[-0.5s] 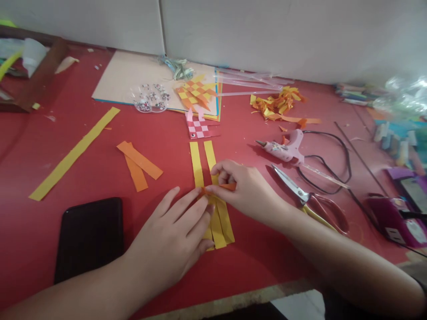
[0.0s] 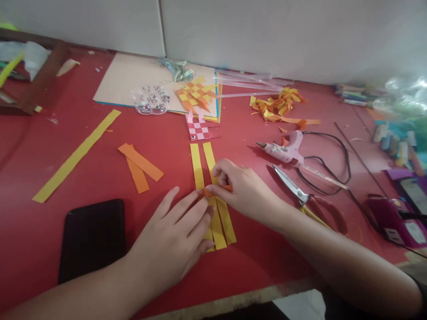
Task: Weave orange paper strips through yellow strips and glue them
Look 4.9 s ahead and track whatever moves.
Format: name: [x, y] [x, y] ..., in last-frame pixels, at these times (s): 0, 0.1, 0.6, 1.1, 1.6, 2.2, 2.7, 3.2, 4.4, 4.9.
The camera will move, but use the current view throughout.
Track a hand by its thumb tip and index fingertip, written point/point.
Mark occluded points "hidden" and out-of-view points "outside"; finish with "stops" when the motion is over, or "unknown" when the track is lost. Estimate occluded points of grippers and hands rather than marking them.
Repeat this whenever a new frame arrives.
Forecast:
orange paper strip: [223, 188] [223, 188] [222, 190] [223, 190] [221, 189] [223, 190] [223, 190] [222, 190] [207, 192] [215, 190]
yellow paper strip: [199, 187] [200, 186] [200, 185] [200, 187] [200, 187] [200, 186] [200, 186] [199, 187] [200, 195] [201, 197]
yellow paper strip: [220, 201] [220, 201] [220, 201] [220, 198] [219, 199] [219, 199] [219, 199] [220, 199] [216, 179] [220, 199]
left hand: [211, 235]/[213, 213] [211, 234]/[213, 212] [212, 235]/[216, 210] [210, 231]/[215, 211] [215, 240]/[215, 209] [210, 229]/[214, 208] [210, 229]/[213, 205] [210, 236]/[214, 205] [202, 222]/[204, 218] [205, 223]/[208, 214]
right hand: [212, 186]/[217, 180] [212, 186]/[218, 179] [229, 178]/[228, 170] [239, 223]/[225, 218] [232, 224]/[223, 212] [231, 222]/[220, 212] [229, 227]/[225, 220] [232, 223]/[226, 215] [217, 205]/[208, 198] [227, 196]/[219, 194]

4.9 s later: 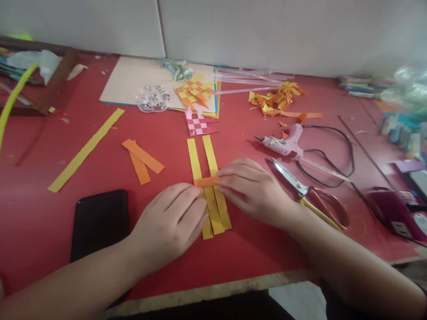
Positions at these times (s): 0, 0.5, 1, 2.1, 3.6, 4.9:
yellow paper strip: [199, 188] [200, 191] [198, 178] [200, 191] [200, 191] [197, 178]
yellow paper strip: [218, 189] [218, 189] [218, 189] [218, 189] [216, 190] [214, 174]
left hand: [202, 212]/[205, 204] [215, 230]/[217, 212] [212, 226]/[212, 201] [213, 225]/[207, 214] [204, 222]/[209, 210] [208, 220]/[209, 204]
right hand: [223, 187]/[216, 185] [233, 183]/[222, 178] [244, 168]/[242, 170] [224, 202]/[223, 202] [218, 211]/[213, 196] [218, 211]/[212, 198]

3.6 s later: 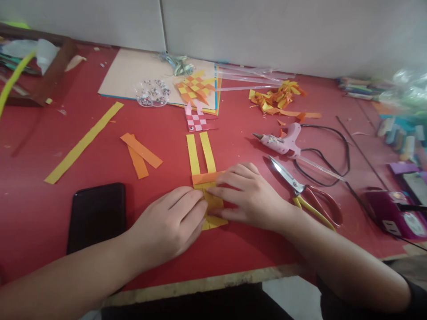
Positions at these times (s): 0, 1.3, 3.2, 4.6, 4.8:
orange paper strip: [211, 178] [210, 176] [211, 177] [200, 177] [201, 177]
yellow paper strip: [197, 186] [195, 173] [193, 174] [198, 189] [198, 187]
yellow paper strip: [213, 186] [212, 170] hidden [211, 169] [211, 169]
left hand: [201, 216]/[206, 205] [204, 214]/[206, 199] [202, 215]/[209, 199] [199, 204]/[197, 175] [197, 202]/[197, 175]

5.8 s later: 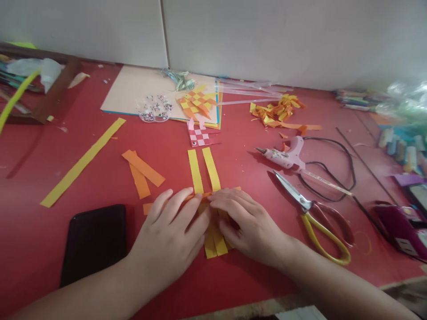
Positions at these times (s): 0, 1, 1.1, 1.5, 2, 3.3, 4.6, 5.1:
orange paper strip: [204, 196] [204, 198] [204, 198] [204, 198] [200, 199] [199, 198] [194, 200] [192, 199]
yellow paper strip: [216, 188] [219, 203] [219, 203] [219, 203] [217, 189] stops
left hand: [203, 226]/[209, 207] [206, 226]/[210, 210] [206, 226]/[210, 210] [205, 226]/[208, 211] [202, 226]/[207, 206] [210, 238]/[212, 208] [213, 238]/[218, 213] [215, 239]/[217, 215]
right hand: [221, 216]/[211, 209] [228, 207]/[219, 190] [228, 207]/[218, 189] [225, 219]/[220, 217] [221, 227]/[217, 224] [224, 225]/[221, 227] [227, 215]/[227, 219] [227, 221]/[223, 215]

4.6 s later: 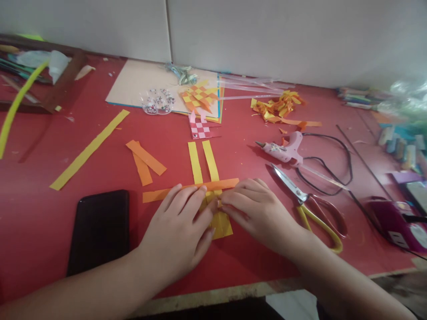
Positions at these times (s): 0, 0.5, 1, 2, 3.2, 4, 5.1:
yellow paper strip: [216, 179] [215, 179] [212, 177] [209, 173] [225, 213] stops
right hand: [225, 203]/[224, 207] [224, 208]/[221, 203] [216, 172]/[207, 152] [217, 171]/[211, 154] [222, 213]/[210, 194] [226, 200]/[215, 187] [224, 198]/[220, 183]

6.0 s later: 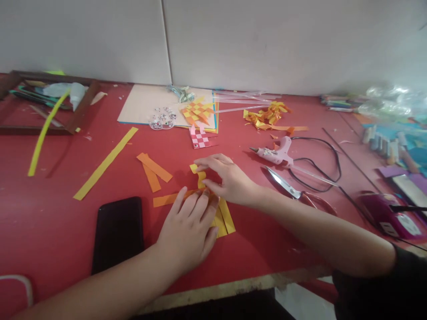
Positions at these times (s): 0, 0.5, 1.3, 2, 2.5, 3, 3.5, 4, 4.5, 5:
yellow paper strip: [201, 180] [208, 179] [214, 204] [211, 204] [208, 205] [212, 208] [213, 211] [210, 210] [210, 209] [200, 202]
left hand: [216, 223]/[218, 196] [214, 223]/[213, 201] [214, 224]/[213, 205] [193, 204]/[197, 192] [192, 203]/[203, 185] [203, 198]/[204, 188] [201, 200]/[205, 189] [198, 222]/[197, 222] [200, 222]/[198, 214] [200, 220]/[196, 212]
right hand: [206, 180]/[195, 164] [212, 190]/[215, 161] [226, 195]/[209, 179] [225, 196]/[211, 174] [225, 197]/[210, 174] [225, 196]/[210, 175] [224, 196]/[210, 175] [221, 193]/[204, 189] [216, 195]/[201, 192] [210, 197]/[202, 191]

